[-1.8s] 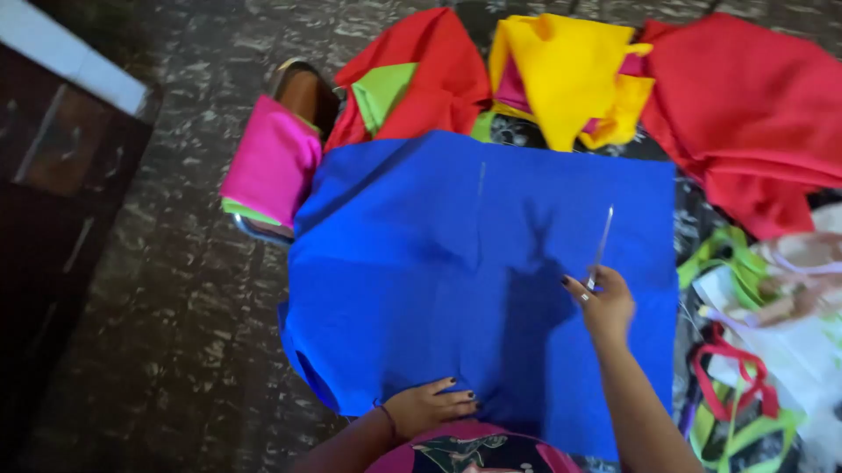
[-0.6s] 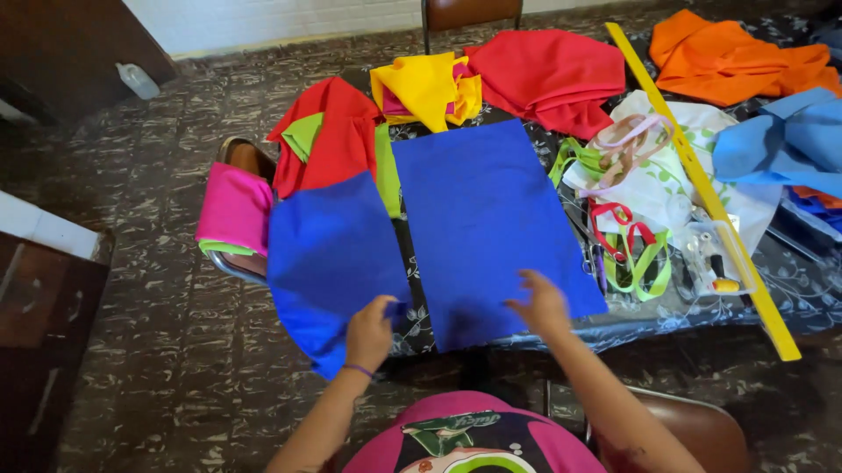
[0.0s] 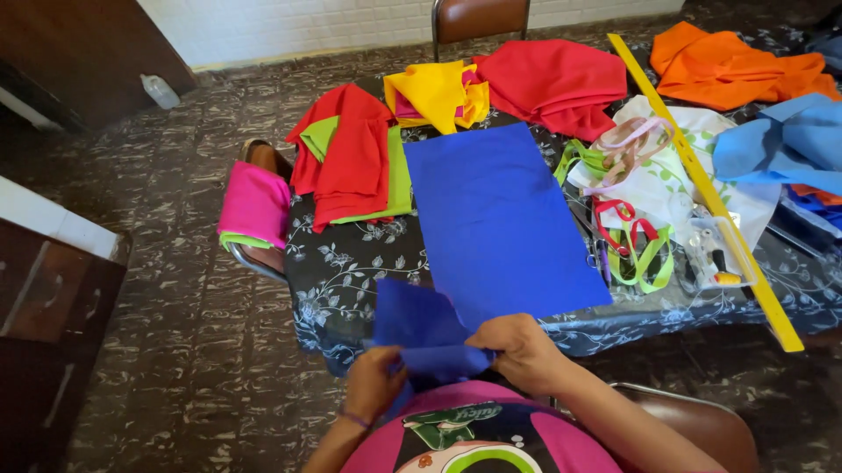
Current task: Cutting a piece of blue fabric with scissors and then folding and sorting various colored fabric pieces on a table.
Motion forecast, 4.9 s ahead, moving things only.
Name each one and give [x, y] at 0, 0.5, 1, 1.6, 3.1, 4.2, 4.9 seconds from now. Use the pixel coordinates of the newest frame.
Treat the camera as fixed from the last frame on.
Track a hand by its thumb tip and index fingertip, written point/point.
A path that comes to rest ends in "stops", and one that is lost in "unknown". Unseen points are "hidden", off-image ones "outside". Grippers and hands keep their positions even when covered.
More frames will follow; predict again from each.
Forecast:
large blue fabric sheet: [424, 344] [433, 384] [423, 305] [464, 28] [462, 162] [440, 171] [440, 171]
smaller blue fabric rectangle: [501, 223] [501, 223] [501, 223] [501, 223] [501, 223] [588, 265] [659, 46]
left hand: [405, 370]/[404, 359] [444, 390]/[429, 381] [281, 228]/[297, 231] outside [346, 342]/[356, 331] [475, 328]/[458, 280] [578, 222]/[563, 144]
right hand: [483, 356]/[465, 356] [453, 386]/[435, 353] [613, 246]/[619, 229] outside [606, 285]/[594, 276] [606, 260]/[608, 268] outside

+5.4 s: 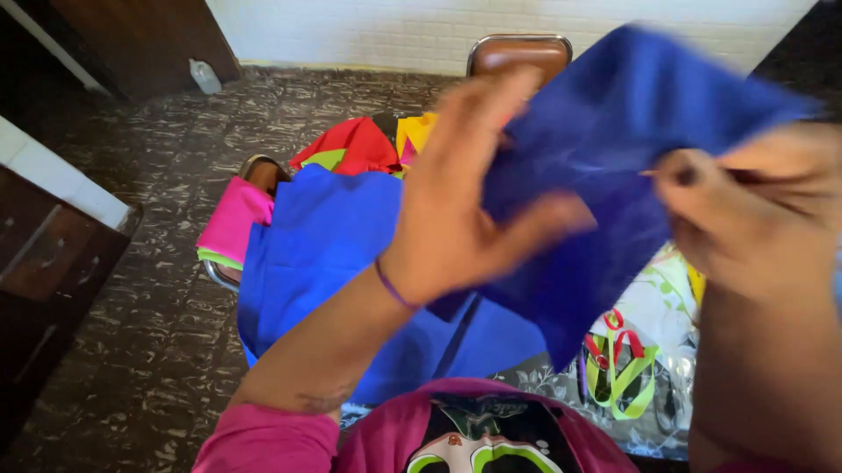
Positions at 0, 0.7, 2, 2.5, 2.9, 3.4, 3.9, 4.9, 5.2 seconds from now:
smaller blue fabric rectangle: [605, 177] [477, 220] [515, 211] [504, 176] [498, 245] [487, 282] [486, 293] [680, 299] [658, 292]
left hand: [590, 215]/[539, 73] [447, 87]/[442, 99] [414, 135]/[420, 128] [380, 224]/[413, 195] [406, 323]/[423, 315] [409, 379]/[418, 379] [412, 386]/[422, 391] [416, 409]/[416, 378] [412, 412]/[411, 384]
right hand: [693, 186]/[664, 170] [533, 332]/[556, 323] [617, 130]/[612, 111] [664, 217]/[662, 203] [593, 332]/[585, 321] [579, 387]/[574, 382] [562, 403]/[561, 391] [734, 347]/[750, 343] [591, 375]/[594, 366]

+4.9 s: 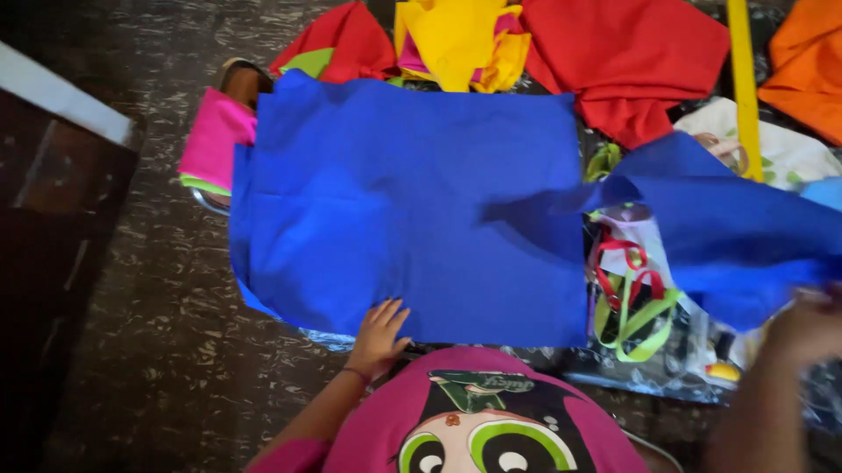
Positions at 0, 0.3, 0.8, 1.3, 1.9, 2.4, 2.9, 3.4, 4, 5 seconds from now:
metal scissors: hidden [589, 279] [597, 265] [612, 242] [440, 328] [398, 371] [406, 391] [402, 383] [399, 354] [398, 357]
smaller blue fabric rectangle: [717, 230] [678, 215] stops
left hand: [410, 337]/[410, 308] [406, 339]/[406, 312] [393, 347]/[393, 322] [420, 318]/[432, 306] [426, 349]/[430, 346] [409, 377]/[398, 393] [372, 384]/[382, 349] [370, 361]/[383, 341] [365, 363]/[381, 343] [363, 365]/[379, 342]
right hand: [770, 285]/[791, 282] [597, 308]/[602, 298] [600, 280]/[622, 296] [650, 260]/[645, 263] [456, 342]/[457, 333] [399, 410]/[390, 394] [397, 424]/[403, 429] [391, 407]/[392, 413] [387, 371]/[388, 385] [384, 371]/[387, 390]

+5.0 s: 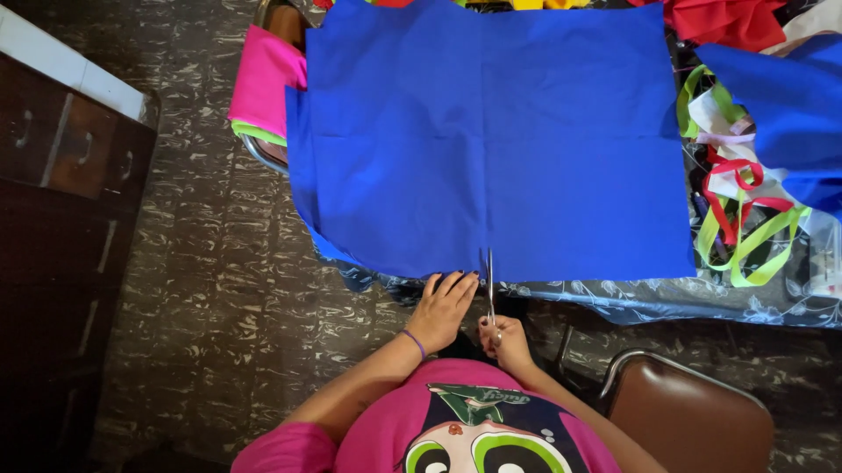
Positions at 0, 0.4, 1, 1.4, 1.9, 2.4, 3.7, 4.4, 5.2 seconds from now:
metal scissors: [491, 300] [489, 280] [489, 276] [492, 257] [494, 257] [495, 237] [494, 216] [493, 195] [492, 170]
left hand: [459, 307]/[477, 280] [460, 312]/[479, 281] [461, 313]/[478, 280] [463, 312]/[479, 279] [464, 314]/[479, 279] [465, 315]/[480, 279] [461, 307]/[479, 278] [459, 293]/[479, 279] [456, 290]/[478, 277]
right hand: [478, 314]/[482, 334] [477, 292]/[480, 316] [476, 291]/[483, 315] [480, 269]/[482, 292] [479, 269]/[490, 295] [484, 248]/[493, 271] [481, 227]/[497, 252] [481, 204]/[501, 230] [481, 180]/[507, 205]

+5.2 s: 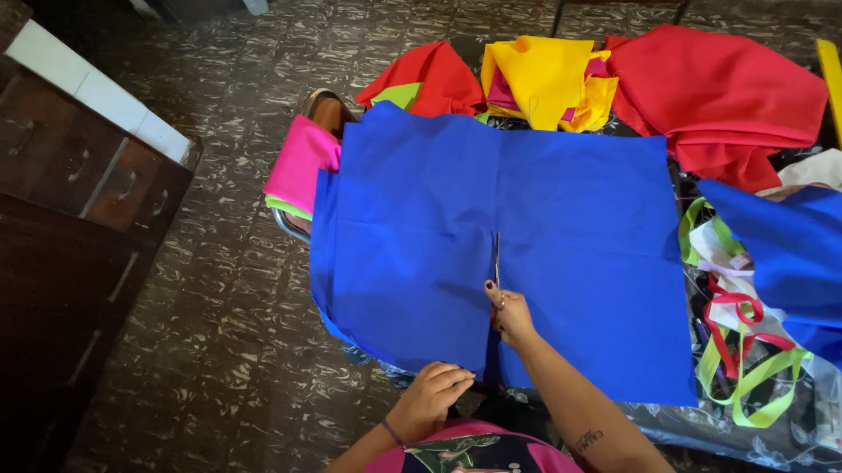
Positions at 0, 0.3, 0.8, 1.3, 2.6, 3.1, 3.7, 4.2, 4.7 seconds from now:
metal scissors: [497, 272] [497, 273] [496, 253] [498, 252] [496, 225] [498, 209] [499, 202] [500, 196] [503, 181]
left hand: [451, 390]/[474, 380] [452, 388]/[474, 380] [454, 386]/[471, 380] [463, 393]/[471, 380] [465, 384]/[470, 384] [455, 386]/[468, 385] [464, 385]/[472, 387] [464, 375]/[473, 383] [465, 384]/[472, 387]
right hand: [485, 280]/[509, 307] [484, 279]/[507, 304] [485, 260]/[508, 285] [485, 258]/[502, 283] [483, 232]/[497, 255] [487, 214]/[499, 240] [489, 207]/[498, 233] [488, 201]/[503, 224] [493, 186]/[500, 209]

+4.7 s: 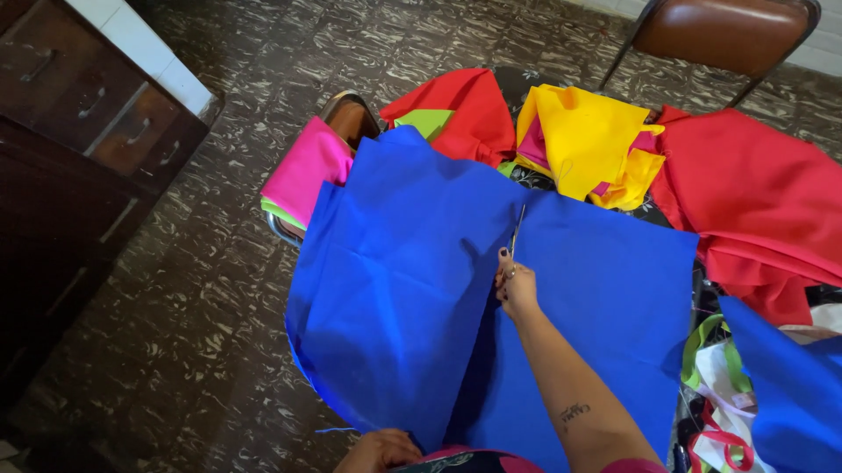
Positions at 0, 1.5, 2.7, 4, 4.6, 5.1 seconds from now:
metal scissors: [514, 244] [521, 226] outside outside hidden hidden
smaller blue fabric rectangle: [797, 388] [797, 388] [797, 388] [777, 382] [562, 412] [542, 314]
left hand: outside/[426, 470] [420, 472]/[423, 471] [380, 388]/[359, 351] outside/[696, 470] outside [572, 366]/[495, 411]
right hand: [502, 247]/[504, 273] [503, 230]/[513, 252] outside outside outside [664, 441]/[667, 425]

